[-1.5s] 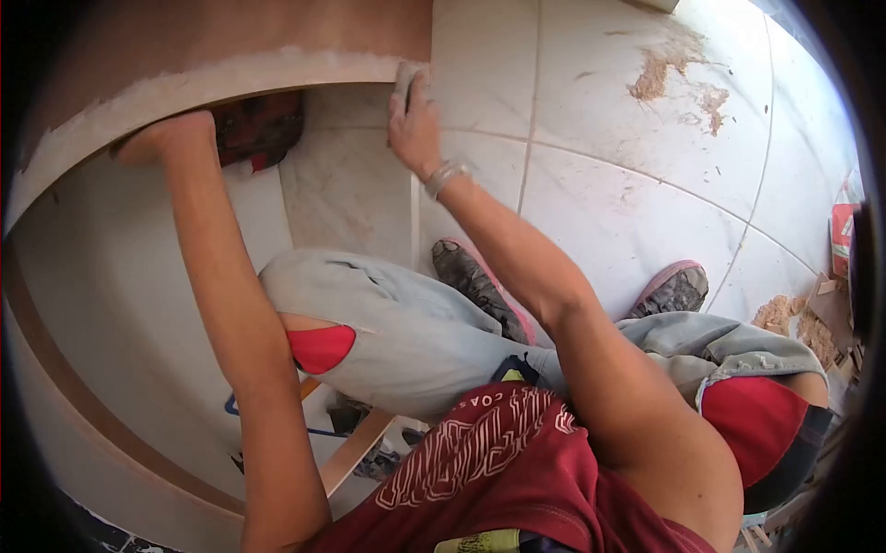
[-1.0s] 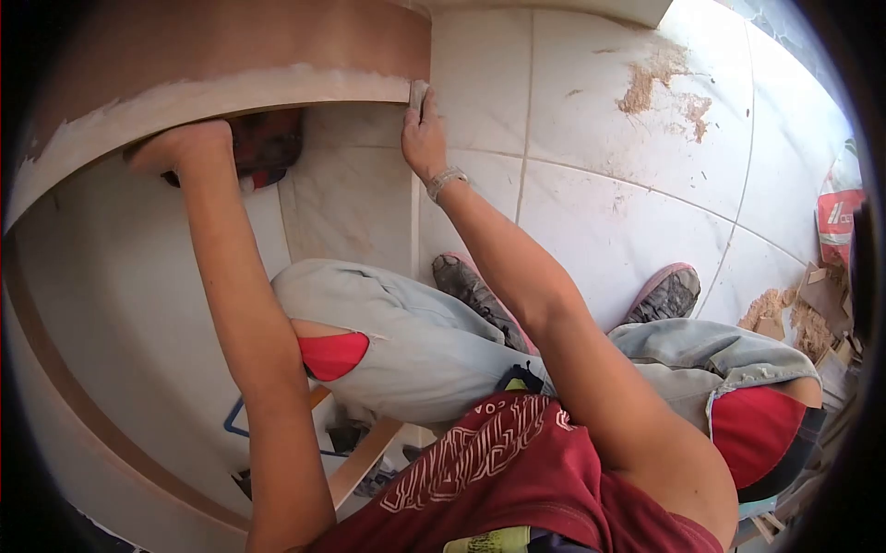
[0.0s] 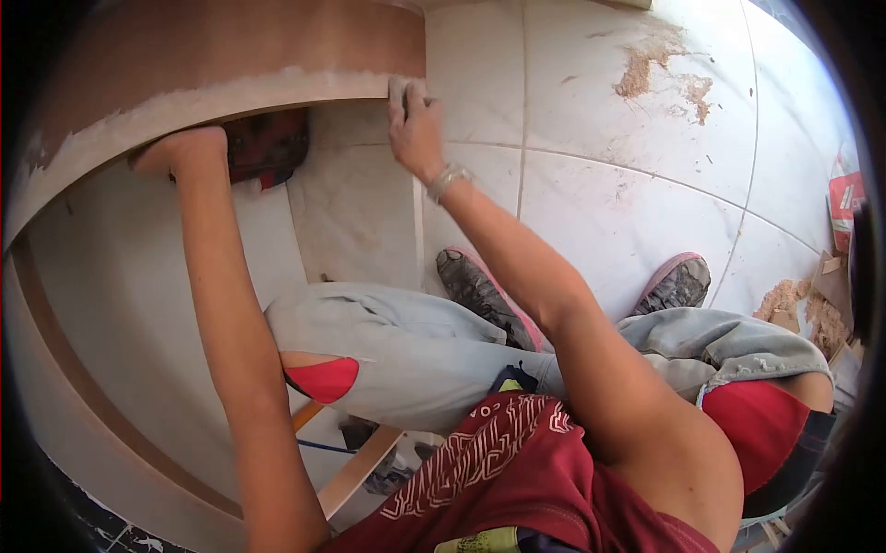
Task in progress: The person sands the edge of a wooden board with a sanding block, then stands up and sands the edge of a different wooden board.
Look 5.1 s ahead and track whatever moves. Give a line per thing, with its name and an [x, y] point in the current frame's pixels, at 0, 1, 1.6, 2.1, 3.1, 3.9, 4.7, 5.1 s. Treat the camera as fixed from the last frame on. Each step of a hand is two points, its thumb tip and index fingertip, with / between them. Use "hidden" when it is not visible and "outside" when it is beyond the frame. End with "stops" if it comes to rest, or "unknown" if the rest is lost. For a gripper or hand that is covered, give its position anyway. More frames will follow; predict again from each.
small grey sanding block: [397, 91] [386, 93] [394, 91] [411, 79] [407, 79] [377, 89] [408, 82] [381, 88]
right hand: [395, 108]/[409, 86] [384, 107]/[395, 89] [393, 105]/[401, 84] [404, 93]/[411, 75] [401, 92]/[407, 73] [381, 104]/[389, 81] [402, 96]/[408, 75] [385, 100]/[393, 77]

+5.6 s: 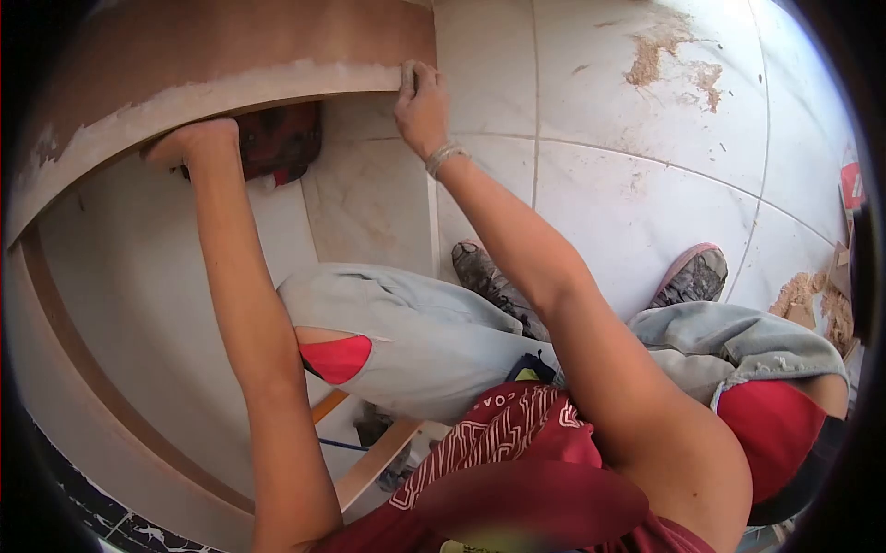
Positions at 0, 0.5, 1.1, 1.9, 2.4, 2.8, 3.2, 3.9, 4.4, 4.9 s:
small grey sanding block: [410, 75] [426, 74] [422, 79] [424, 80] [425, 84] [426, 83] [426, 88] [420, 89] [423, 76] [422, 74]
right hand: [402, 80]/[411, 62] [421, 86]/[431, 62] [419, 110]/[437, 72] [424, 119]/[439, 73] [423, 124]/[439, 78] [429, 121]/[438, 78] [428, 120]/[438, 78] [425, 123]/[435, 76] [422, 117]/[435, 71] [419, 118]/[433, 70]

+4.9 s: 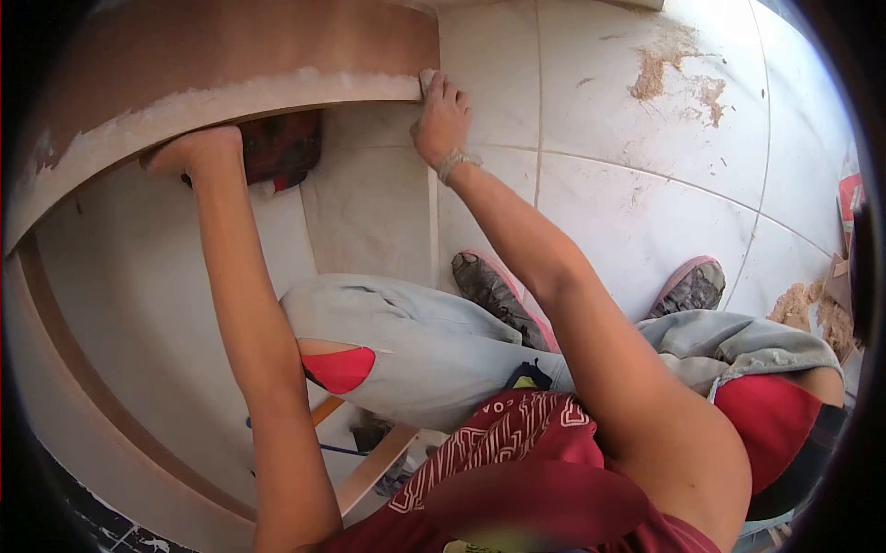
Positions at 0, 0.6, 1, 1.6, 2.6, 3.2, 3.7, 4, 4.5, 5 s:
small grey sanding block: [428, 82] [423, 82] [411, 84] [413, 83] [413, 87] [424, 86] [422, 85] [408, 91] [404, 97] [427, 95]
right hand: [424, 126]/[439, 77] [418, 128]/[437, 77] [414, 121]/[432, 72] [412, 120]/[427, 72] [413, 95]/[425, 77] [421, 96]/[429, 80] [414, 98]/[420, 84] [411, 101]/[417, 86] [408, 103]/[418, 82] [424, 107]/[439, 85]

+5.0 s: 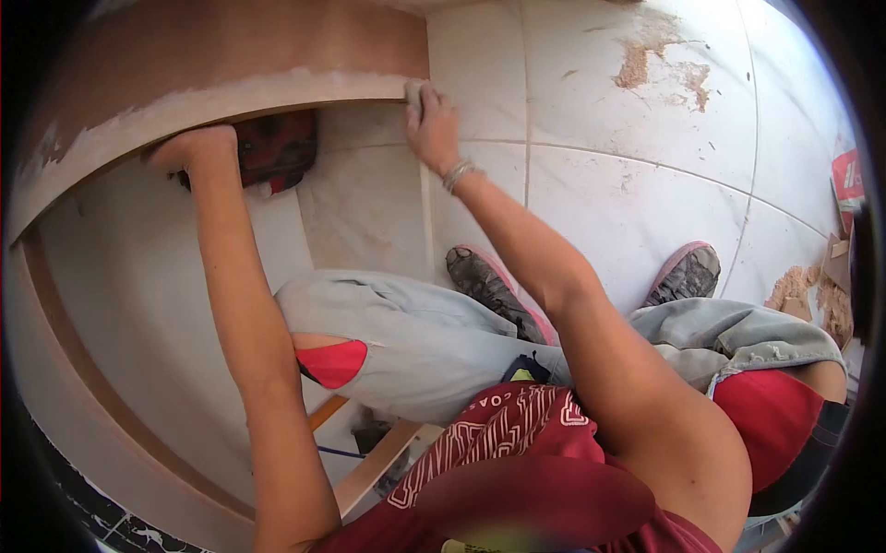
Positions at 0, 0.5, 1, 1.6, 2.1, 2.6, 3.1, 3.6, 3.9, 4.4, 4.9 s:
left hand: [143, 141]/[152, 99] [138, 144]/[147, 100] [141, 145]/[151, 101] [143, 140]/[150, 105] [144, 134]/[154, 96] [124, 150]/[133, 106] stops
right hand: [411, 106]/[426, 84] [405, 127]/[423, 92] [414, 117]/[426, 80] [421, 125]/[431, 85] stops

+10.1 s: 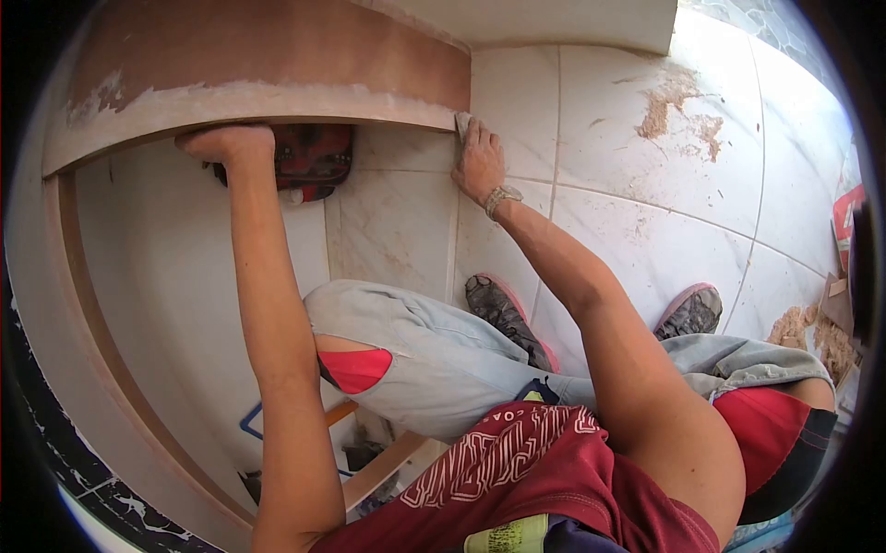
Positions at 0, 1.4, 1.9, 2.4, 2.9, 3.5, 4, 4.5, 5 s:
small grey sanding block: [462, 123] [464, 123] [464, 124] [465, 123] [446, 112] [399, 108] [388, 111] [424, 110] [438, 123]
right hand: [462, 164]/[475, 119] [462, 163]/[475, 119] [463, 163]/[477, 119] [462, 164]/[476, 119] [436, 148]/[456, 103] [396, 148]/[416, 94] [385, 142]/[405, 95] [413, 123]/[437, 96] [425, 139]/[449, 115]

